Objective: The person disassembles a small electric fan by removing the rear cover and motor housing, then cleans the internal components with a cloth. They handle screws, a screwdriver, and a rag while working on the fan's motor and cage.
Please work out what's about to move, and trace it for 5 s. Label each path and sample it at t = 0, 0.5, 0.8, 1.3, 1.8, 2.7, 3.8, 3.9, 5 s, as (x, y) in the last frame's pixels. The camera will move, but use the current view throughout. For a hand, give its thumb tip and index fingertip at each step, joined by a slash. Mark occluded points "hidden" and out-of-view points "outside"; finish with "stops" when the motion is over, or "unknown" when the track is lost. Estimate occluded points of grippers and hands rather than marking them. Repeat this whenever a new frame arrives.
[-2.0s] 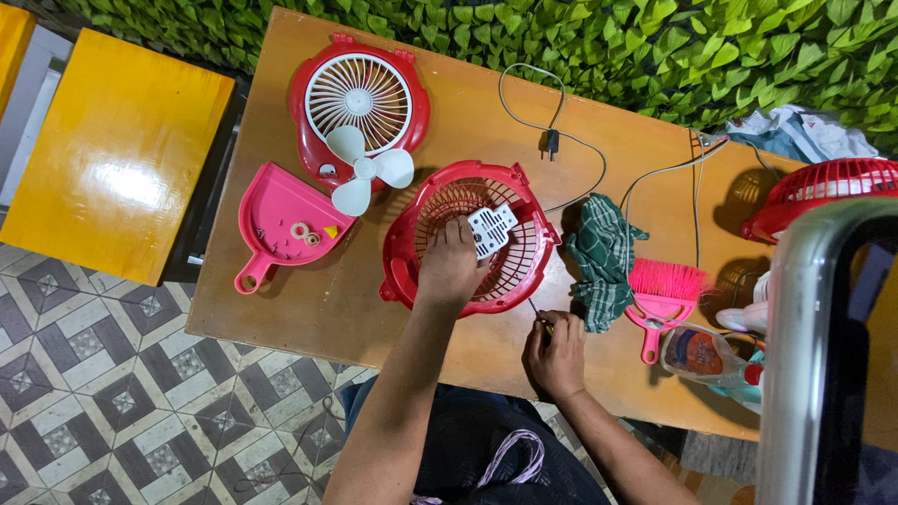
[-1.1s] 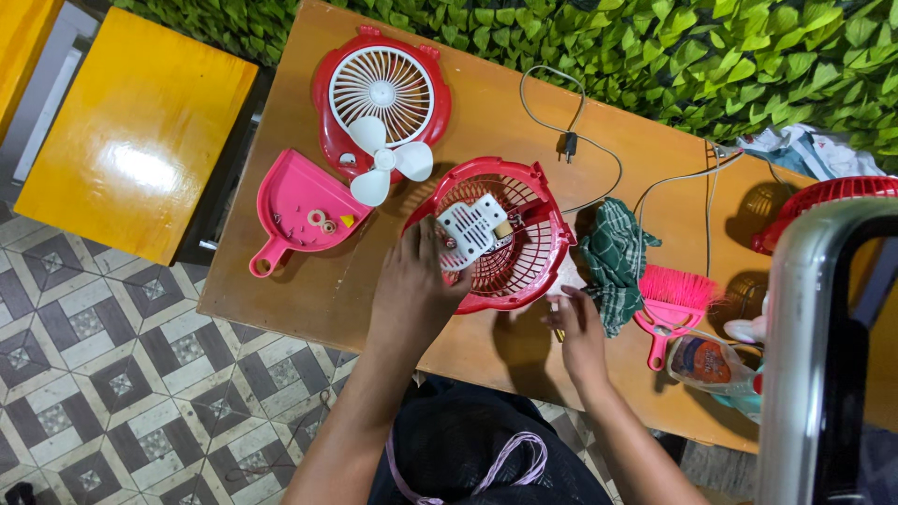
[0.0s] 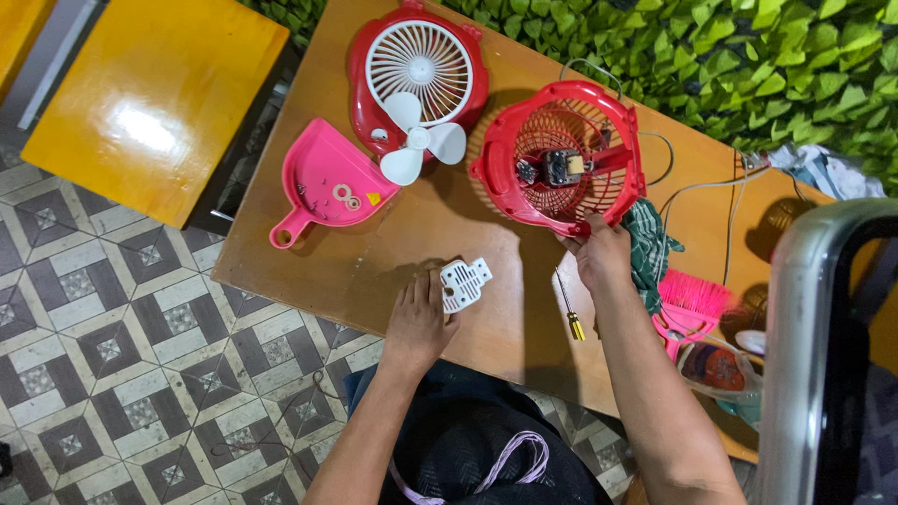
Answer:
left hand: (454, 313)/(433, 270) (459, 303)/(444, 256) (459, 308)/(447, 257) (448, 311)/(460, 265) (453, 305)/(466, 265) (451, 305)/(461, 263) (454, 307)/(456, 260) (459, 307)/(454, 258) (443, 285)/(439, 265)
right hand: (591, 211)/(585, 202) (525, 304)/(531, 287) (485, 307)/(505, 269) (494, 301)/(509, 272) (507, 294)/(509, 282) (503, 284)/(502, 274) (504, 282)/(504, 277) (507, 280)/(505, 276) (511, 262)/(510, 297)

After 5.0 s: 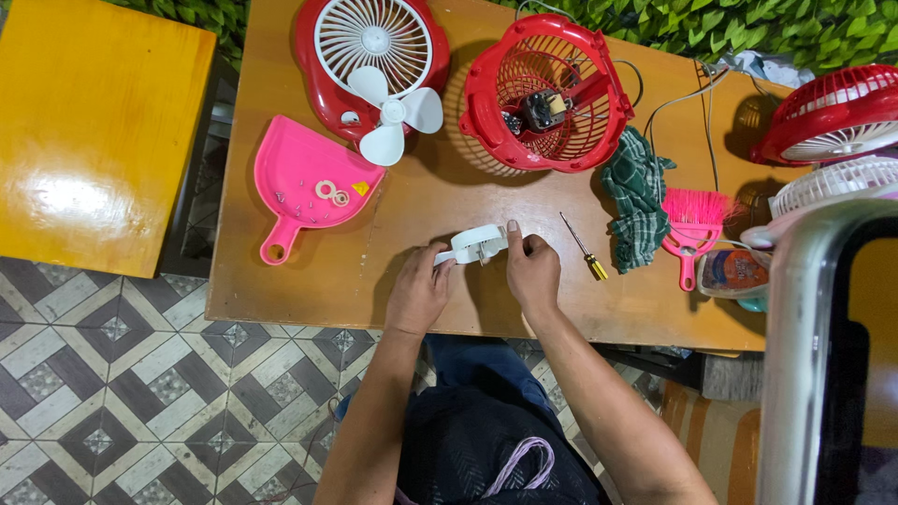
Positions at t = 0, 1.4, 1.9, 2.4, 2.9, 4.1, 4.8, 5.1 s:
white slotted motor cover: (476, 244) (467, 244) (467, 245) (461, 238) (445, 223) (426, 216) (408, 212) (405, 207)
left hand: (451, 263)/(441, 244) (435, 254)/(436, 237) (433, 255)/(437, 237) (419, 251)/(427, 235) (404, 247)/(413, 246) (389, 247)/(397, 241) (386, 248)/(391, 241) (400, 251)/(395, 235)
right hand: (512, 224)/(517, 260) (504, 241)/(509, 236) (505, 245)/(511, 238) (516, 255)/(520, 248) (573, 261)/(588, 246) (497, 235)/(499, 232) stops

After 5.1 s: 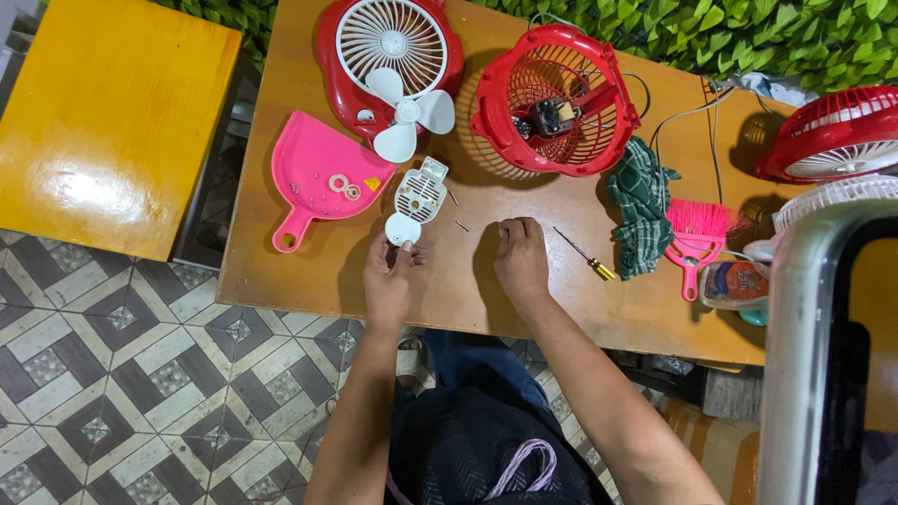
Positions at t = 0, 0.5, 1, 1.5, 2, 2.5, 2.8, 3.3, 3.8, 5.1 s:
left hand: (409, 242)/(405, 228) (390, 248)/(406, 260) (428, 259)/(427, 272) (435, 261)/(431, 271) (436, 263)/(431, 271) (425, 249)/(431, 264) (427, 252)/(432, 267) (430, 248)/(435, 261) (436, 248)/(435, 270) (436, 248)/(442, 267)
right hand: (503, 232)/(504, 224) (513, 241)/(511, 232) (517, 243)/(517, 236) (515, 245)/(517, 240) (515, 247)/(516, 241) (445, 268)/(448, 259) (438, 272)/(439, 260) (438, 271)/(436, 261) (462, 221)/(467, 216) (444, 276)/(445, 266)

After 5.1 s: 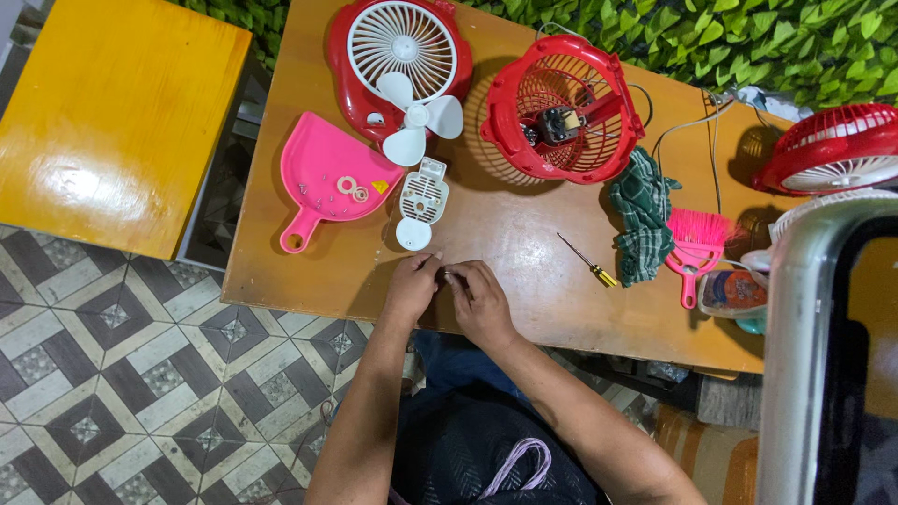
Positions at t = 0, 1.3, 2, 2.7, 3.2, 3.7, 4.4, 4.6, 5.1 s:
left hand: (443, 252)/(447, 271) (357, 178)/(355, 193) (334, 176)/(306, 160) (337, 176)/(317, 154) (407, 244)/(386, 209) (507, 275)/(498, 235) (511, 281)/(501, 243) (510, 282)/(500, 242) (524, 279)/(511, 239)
right hand: (451, 280)/(453, 270) (536, 267)/(536, 259) (533, 268)/(538, 259) (534, 270)/(537, 259) (563, 271)/(581, 248) (625, 272)/(661, 250) (610, 275)/(634, 253) (610, 275)/(636, 252) (625, 272)/(659, 252)

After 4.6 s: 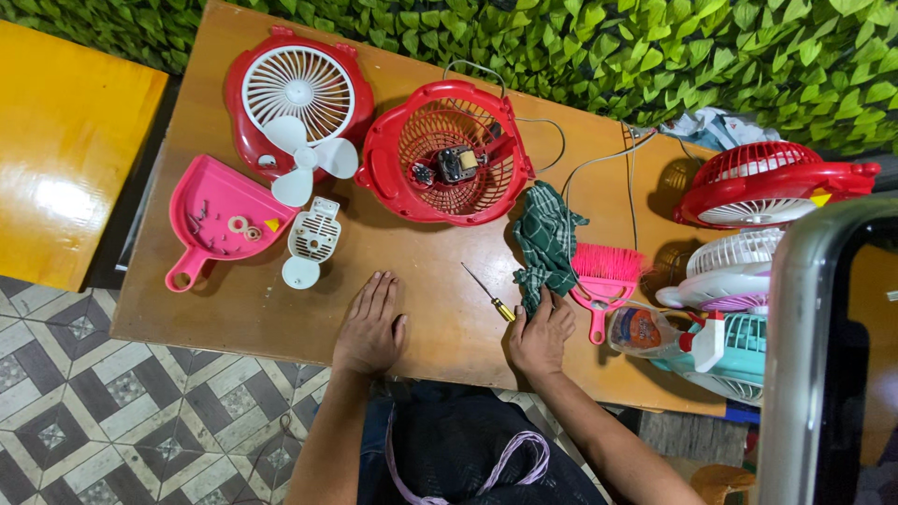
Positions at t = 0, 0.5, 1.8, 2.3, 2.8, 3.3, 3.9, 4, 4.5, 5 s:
red fan rear cage: (445, 154) (445, 154) (453, 149) (430, 204) (427, 229) stops
yellow-handled screwdriver: (488, 293) (488, 293) (488, 293) (498, 309) (568, 296) (555, 241) (520, 248) stops
small metal fan motor: (457, 164) (457, 164) (466, 160) (444, 211) (444, 230) (440, 229) (445, 232) stops
left hand: (403, 319)/(392, 278) (415, 316)/(402, 276) (415, 223)/(421, 180) (393, 292)/(399, 253) (394, 281)/(359, 264) (403, 272)/(342, 267) (429, 243)/(429, 234) (428, 244)/(432, 234) (428, 251)/(430, 242) (430, 238)/(431, 237)
right hand: (520, 310)/(547, 286) (536, 307)/(572, 286) (511, 319)/(518, 299) (520, 327)/(527, 314) (595, 289)/(587, 289) (578, 231)/(564, 236) (546, 237)/(534, 239) (544, 240)/(534, 240) (546, 240)/(532, 243) (531, 241)/(518, 243)

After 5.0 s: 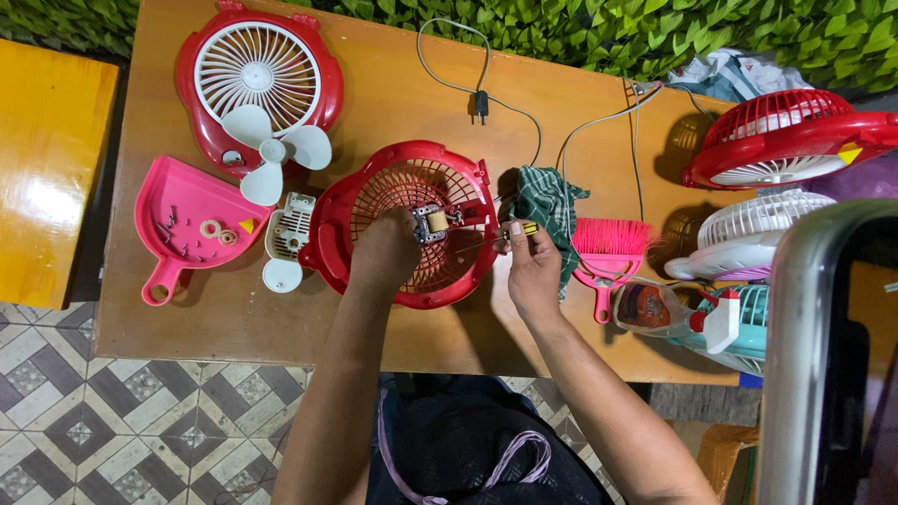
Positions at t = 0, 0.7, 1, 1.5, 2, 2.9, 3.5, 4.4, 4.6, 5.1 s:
yellow-handled screwdriver: (502, 236) (470, 222) (525, 243) (507, 293) (512, 273) (512, 273) hidden hidden hidden hidden
left hand: (406, 230)/(408, 228) (401, 220)/(403, 221) (409, 240)/(409, 224) (412, 230)/(411, 227) (410, 223)/(409, 220) (420, 226)/(422, 220) (409, 231)/(416, 213) (405, 225)/(407, 215) (408, 225)/(410, 217) (423, 211)/(423, 217)
right hand: (516, 227)/(502, 229) (462, 216)/(463, 221) (536, 230)/(524, 244) (518, 282)/(517, 285) (495, 274)/(504, 257) (461, 263)/(470, 276) (419, 248)/(417, 205) (421, 244)/(418, 215) (421, 244)/(416, 210) (431, 239)/(423, 210)

